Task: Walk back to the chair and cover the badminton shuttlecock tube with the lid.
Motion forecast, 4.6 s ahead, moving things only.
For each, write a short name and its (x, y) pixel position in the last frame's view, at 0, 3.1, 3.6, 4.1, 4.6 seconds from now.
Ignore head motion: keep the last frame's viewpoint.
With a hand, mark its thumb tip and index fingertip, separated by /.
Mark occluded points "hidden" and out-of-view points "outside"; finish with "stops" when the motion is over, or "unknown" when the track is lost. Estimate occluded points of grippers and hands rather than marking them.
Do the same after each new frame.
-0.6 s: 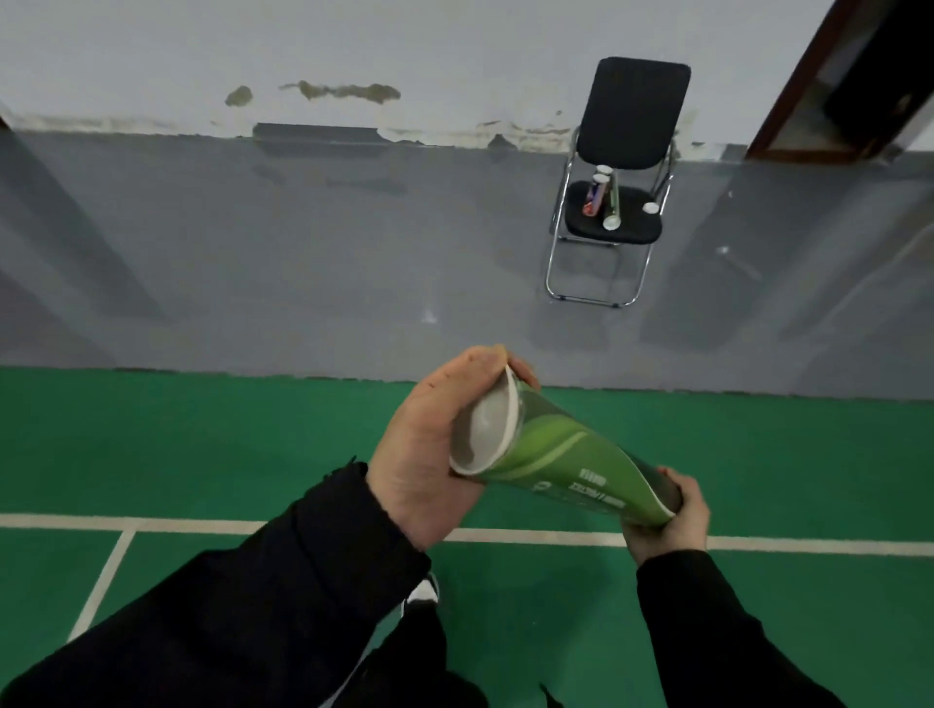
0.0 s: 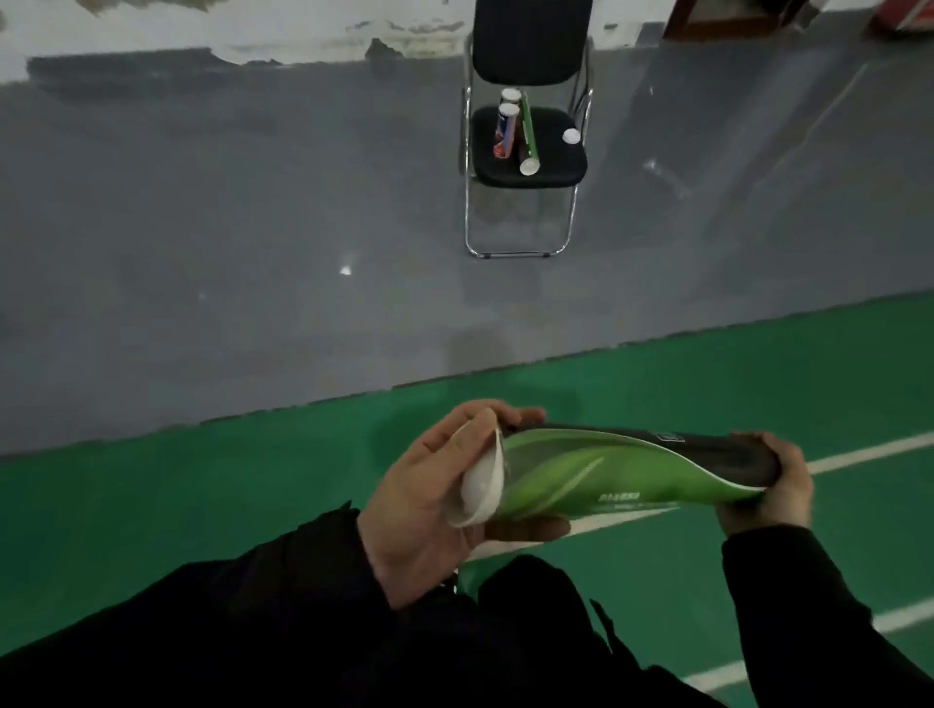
green shuttlecock tube: (620, 470) (537, 71) (533, 48) (538, 30) outside
white round tube lid: (571, 136) (601, 9) outside outside outside
left hand: (516, 421)/(528, 427) (497, 59)/(498, 66) (484, 42)/(494, 40) (491, 26)/(500, 26) (492, 35)/(500, 32)
right hand: (756, 434)/(746, 439) outside outside outside outside

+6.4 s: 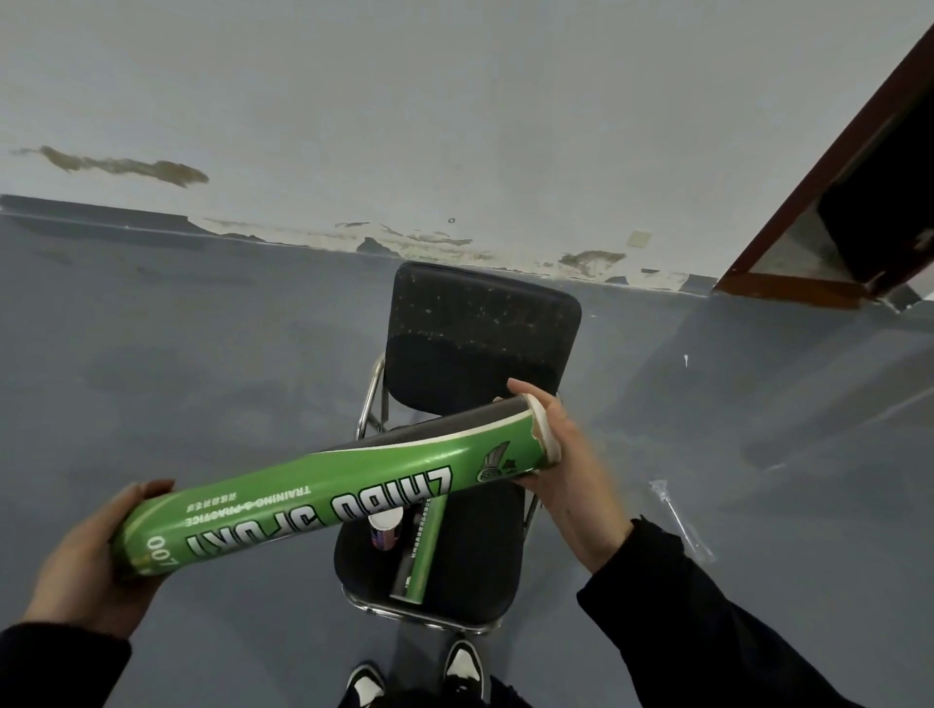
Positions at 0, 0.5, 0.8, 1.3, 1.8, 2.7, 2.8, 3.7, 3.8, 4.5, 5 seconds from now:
green shuttlecock tube: (339, 489) (359, 479) (360, 478) (359, 471) (380, 461) (353, 433) (349, 432) (355, 449) (356, 448) (404, 429) (391, 442)
white round tube lid: (544, 429) (554, 435) (542, 452) (529, 419) (530, 415) (541, 415) (540, 411) (537, 416) (538, 414) (582, 395) (572, 414)
left hand: (144, 486)/(178, 493) (172, 465)/(187, 471) (185, 469)/(196, 469) (186, 479)/(195, 484) (182, 484)/(184, 487) (156, 410)/(163, 416) (162, 407)/(169, 412) (191, 430)/(198, 444) (186, 429)/(202, 440) (231, 413)/(257, 420) (218, 423)/(244, 432)
right hand: (546, 397)/(508, 383) (542, 418)/(516, 388) (517, 433)/(475, 449) (516, 408)/(456, 437) (516, 414)/(477, 417) (512, 395)/(462, 422) (510, 392)/(459, 420) (517, 396)/(473, 431) (521, 395)/(478, 431) (580, 391)/(545, 395) (563, 404)/(550, 384)

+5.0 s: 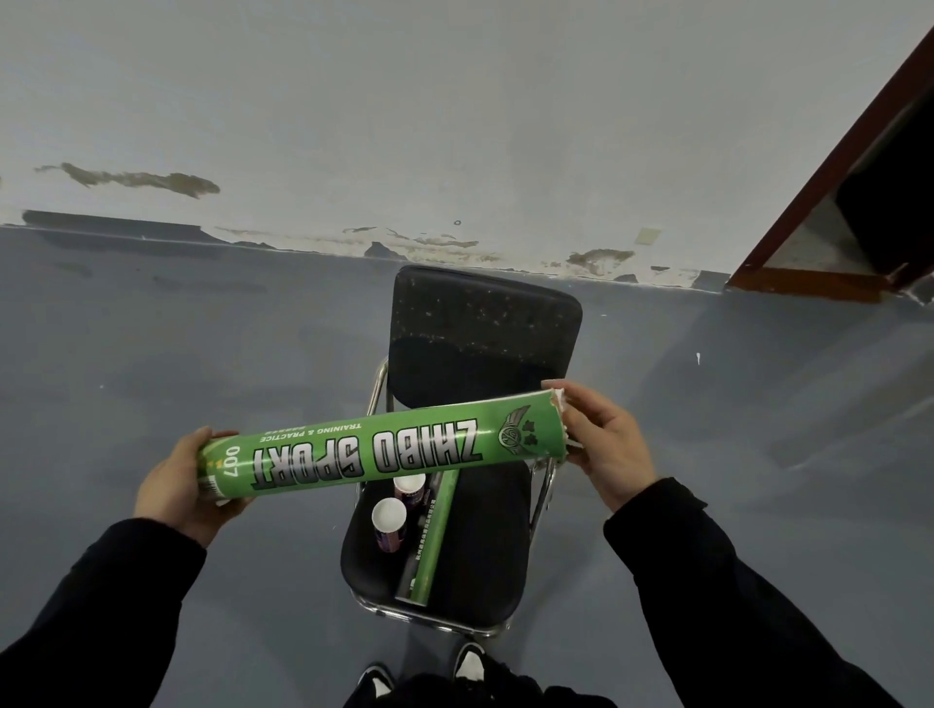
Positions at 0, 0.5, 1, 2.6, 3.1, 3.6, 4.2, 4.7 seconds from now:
green shuttlecock tube: (382, 445) (369, 449) (357, 467) (363, 448) (350, 460) (352, 481) (354, 501) (365, 480)
white round tube lid: (562, 416) (558, 438) (552, 469) hidden hidden (522, 459) (472, 431) (527, 396)
left hand: (216, 428)/(241, 436) (187, 415)/(219, 424) (179, 442)/(206, 451) (182, 462)/(195, 462) (168, 477)/(181, 471) (178, 496)/(193, 489) (245, 547)/(257, 561) (225, 526)/(234, 533)
right hand: (553, 405)/(540, 386) (537, 429)/(520, 400) (532, 467)/(487, 400) (535, 383)/(499, 380) (514, 404)/(474, 411) (488, 420)/(495, 428) (457, 413)/(487, 432) (549, 383)/(495, 408)

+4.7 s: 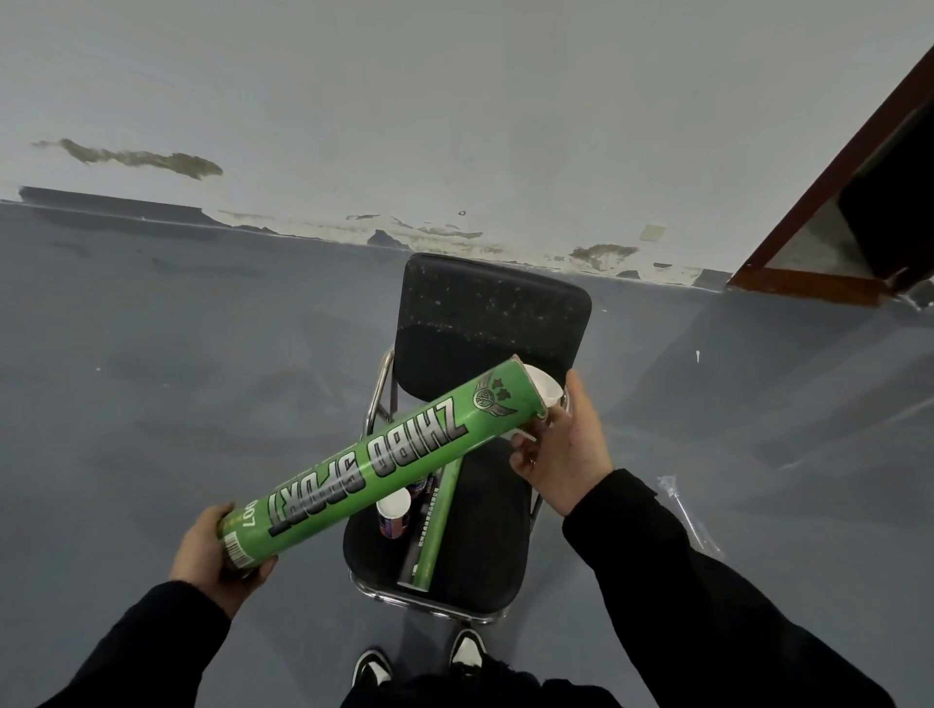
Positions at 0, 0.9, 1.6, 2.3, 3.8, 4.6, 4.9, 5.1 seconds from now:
green shuttlecock tube: (379, 464) (413, 495) (396, 478) (377, 508) (410, 495) (406, 489) (381, 481) (373, 482)
white round tube lid: (543, 385) hidden (536, 410) (513, 464) hidden hidden hidden hidden
left hand: (238, 506)/(248, 513) (272, 507)/(278, 517) (269, 519)/(270, 531) (244, 533)/(240, 545) (275, 538)/(283, 546) (233, 475)/(267, 482) (189, 437)/(232, 428) (216, 455)/(237, 458)
right hand: (565, 372)/(509, 396) (545, 422)/(527, 419) (537, 403)/(496, 412) (496, 441)/(490, 444) (551, 397)/(525, 367) (580, 420)/(548, 394) (565, 427)/(536, 433) (583, 415)/(534, 416)

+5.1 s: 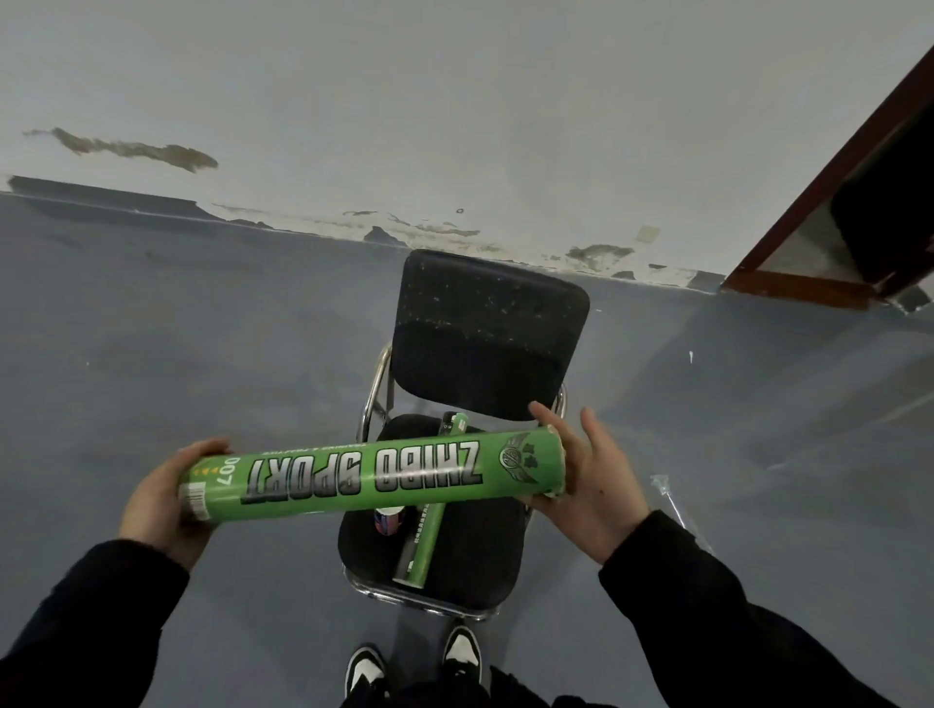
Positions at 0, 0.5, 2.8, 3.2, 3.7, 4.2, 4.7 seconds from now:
green shuttlecock tube: (374, 476) (383, 479) hidden hidden hidden (499, 511) (492, 511)
left hand: (215, 447)/(237, 450) (228, 469)/(234, 473) unknown

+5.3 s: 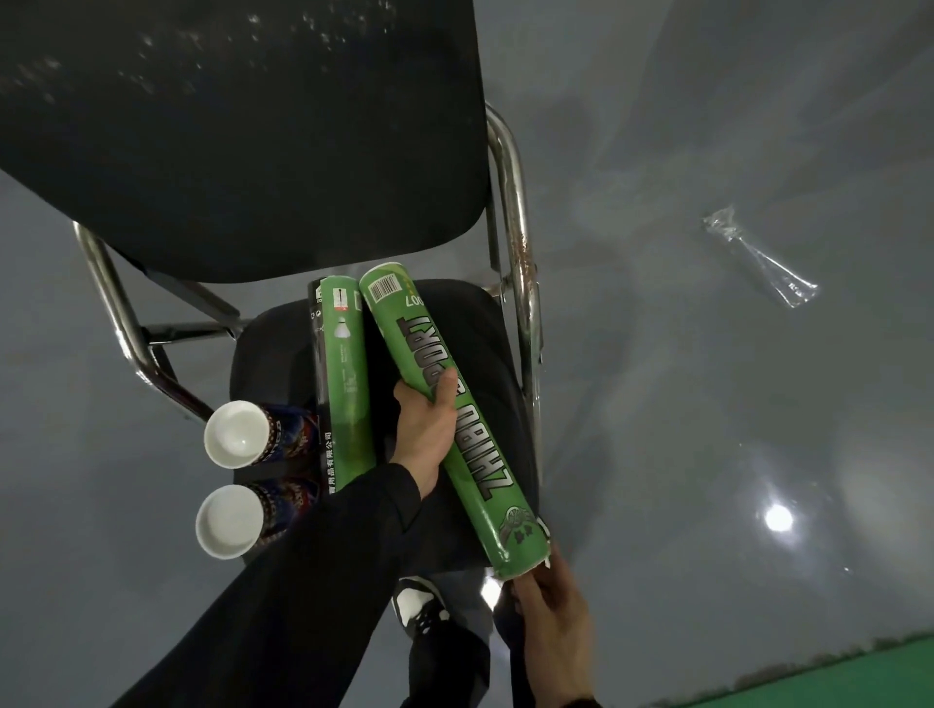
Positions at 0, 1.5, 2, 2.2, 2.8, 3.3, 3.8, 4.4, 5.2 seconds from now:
green shuttlecock tube: (452, 416) (445, 407) (442, 403) (440, 402) (448, 406) (441, 415) stops
left hand: (451, 368)/(428, 373) (454, 375)/(418, 372) (453, 375)/(416, 375) (453, 376)/(414, 374) (463, 370)/(418, 374) (474, 396)/(392, 376) (477, 410)/(422, 408) (468, 413)/(424, 412) (476, 407)/(426, 409)
right hand: (516, 555)/(532, 532) (518, 545)/(501, 539) (534, 532)/(509, 531) (511, 533)/(508, 533) (536, 554)/(516, 546) (525, 549)/(535, 535) (518, 571)/(500, 563) (491, 571)/(487, 546) (499, 582)/(493, 565)

